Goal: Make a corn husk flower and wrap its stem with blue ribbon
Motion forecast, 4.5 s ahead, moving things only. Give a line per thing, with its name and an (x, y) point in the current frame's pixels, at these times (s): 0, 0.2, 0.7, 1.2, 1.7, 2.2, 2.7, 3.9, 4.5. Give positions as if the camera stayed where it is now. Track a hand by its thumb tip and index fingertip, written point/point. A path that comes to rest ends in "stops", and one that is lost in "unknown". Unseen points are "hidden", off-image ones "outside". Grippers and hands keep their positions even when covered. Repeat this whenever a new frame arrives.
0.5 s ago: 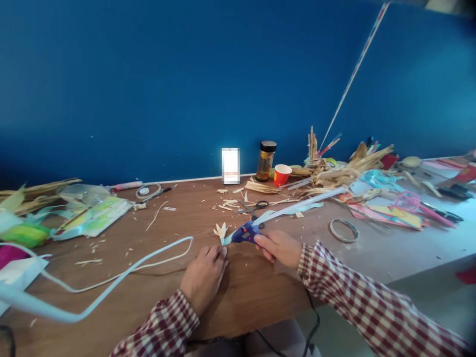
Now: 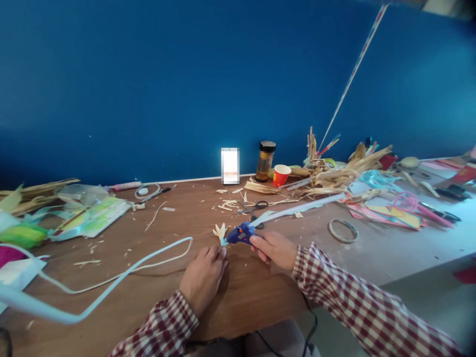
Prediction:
blue hot glue gun: (242, 233) (244, 233) (245, 229) (245, 232) (244, 231) (268, 231) (349, 228) (354, 233) (354, 233)
corn husk flower: (221, 233) (221, 233) (220, 233) (220, 233) (221, 232) (221, 232) (220, 232) (219, 233) (229, 210)
light blue ribbon: (272, 214) (272, 214) (272, 214) (272, 214) (272, 214) (272, 214) (272, 214) (272, 214) (288, 214)
left hand: (225, 261)/(227, 252) (225, 261)/(227, 252) (225, 261)/(227, 251) (225, 262)/(226, 250) (225, 261)/(226, 251) (224, 261)/(227, 251) (225, 260)/(227, 251) (224, 262)/(228, 253) (235, 235)/(229, 228)
right hand: (251, 237)/(255, 254) (252, 236)/(256, 252) (254, 232)/(257, 248) (256, 235)/(258, 252) (254, 234)/(257, 250) (277, 240)/(274, 233) (360, 241)/(360, 235) (219, 229)/(217, 224) (232, 209)/(233, 202)

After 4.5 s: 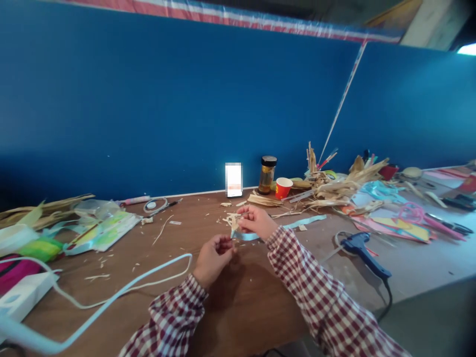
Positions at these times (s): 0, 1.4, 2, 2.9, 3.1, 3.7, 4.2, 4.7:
corn husk flower: (234, 223) (231, 242) (224, 239) (228, 243) (226, 242) (224, 239) (222, 236) (228, 236)
light blue ribbon: (290, 226) (274, 226) (277, 230) (280, 235) (278, 236) (277, 237) (276, 236) (279, 233)
left hand: (240, 248)/(233, 240) (233, 248)/(231, 249) (226, 244)/(223, 247) (231, 251)/(225, 249) (230, 250)/(225, 249) (229, 244)/(223, 244) (222, 236)/(220, 237) (226, 240)/(219, 230)
right hand: (236, 222)/(238, 214) (234, 239)/(235, 230) unknown

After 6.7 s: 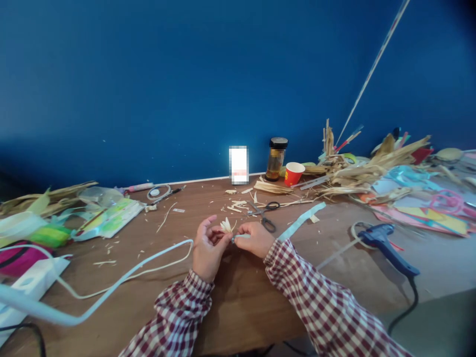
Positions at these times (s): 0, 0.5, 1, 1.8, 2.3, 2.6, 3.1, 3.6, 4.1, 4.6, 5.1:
left hand: (230, 234)/(216, 217) (231, 235)/(221, 219) (234, 237)/(223, 219) (237, 238)/(237, 239) (238, 239)/(239, 241) (236, 238)/(235, 241) (231, 237)/(231, 240) (230, 241)/(231, 245) (231, 236)/(230, 238) stops
right hand: (236, 240)/(238, 243) (238, 230)/(240, 242) (238, 233)/(238, 240) (238, 221)/(238, 225) (236, 222)/(235, 227) (235, 223)/(234, 225) (236, 232)/(236, 239) (235, 235)/(231, 238) stops

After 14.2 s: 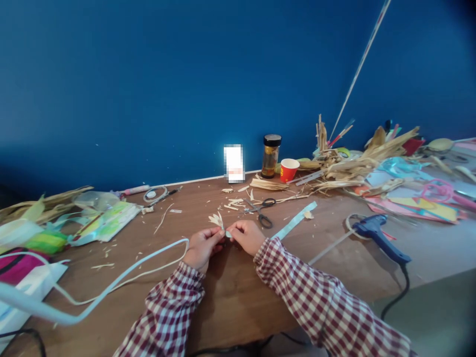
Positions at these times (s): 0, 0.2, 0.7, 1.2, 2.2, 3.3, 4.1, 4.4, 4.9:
corn husk flower: (217, 221) (220, 222) (223, 225) (227, 228) (226, 225) (219, 219) (209, 220) (215, 220) (221, 223)
light blue ribbon: (286, 228) (287, 228) (289, 226) (292, 224) (291, 226) (284, 233) (296, 227) (302, 225) (281, 229)
left hand: (228, 231)/(226, 231) (229, 233)/(225, 232) (231, 235)/(226, 237) (233, 239)/(230, 239) (232, 237)/(229, 236) (225, 228)/(224, 227) (219, 226)/(217, 229) (222, 229)/(222, 232) (226, 233)/(225, 232)
right hand: (230, 230)/(226, 236) (229, 234)/(228, 236) (230, 239)/(230, 240) (234, 244)/(234, 247) (231, 239)/(231, 242) (227, 234)/(227, 233) unknown

